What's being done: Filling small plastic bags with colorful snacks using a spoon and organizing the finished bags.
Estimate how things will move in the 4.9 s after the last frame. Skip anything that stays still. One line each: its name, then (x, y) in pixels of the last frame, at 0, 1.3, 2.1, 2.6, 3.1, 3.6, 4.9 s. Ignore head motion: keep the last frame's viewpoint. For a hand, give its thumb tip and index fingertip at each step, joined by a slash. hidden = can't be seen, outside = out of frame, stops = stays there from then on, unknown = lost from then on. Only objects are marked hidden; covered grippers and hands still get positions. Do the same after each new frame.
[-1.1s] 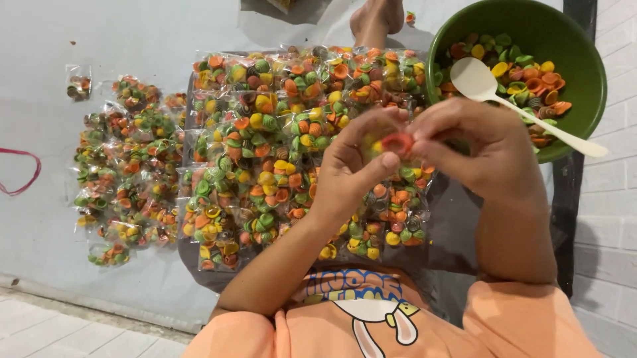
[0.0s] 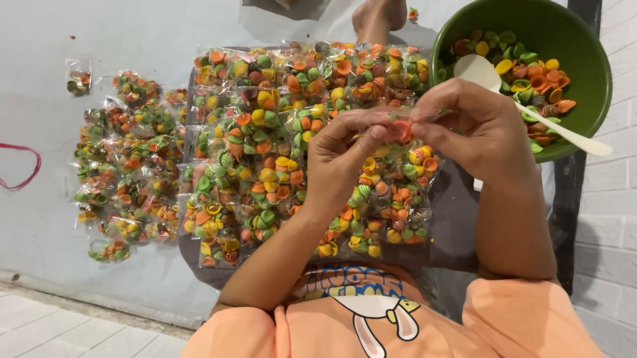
small clear bag of colorful snacks: (400, 134) (404, 148) (425, 158) (423, 154) (387, 103) (398, 91) (349, 123)
left hand: (380, 134)/(382, 124) (372, 138)/(379, 129) (401, 158)/(396, 156) (400, 159)/(417, 130) (384, 135)/(374, 91) (374, 159)/(374, 97) (346, 145)/(312, 85)
right hand: (420, 134)/(426, 120) (431, 137)/(431, 130) (460, 146)/(440, 146) (459, 143)/(443, 141) (402, 131)/(398, 106) (400, 122)/(413, 80) (363, 134)/(364, 104)

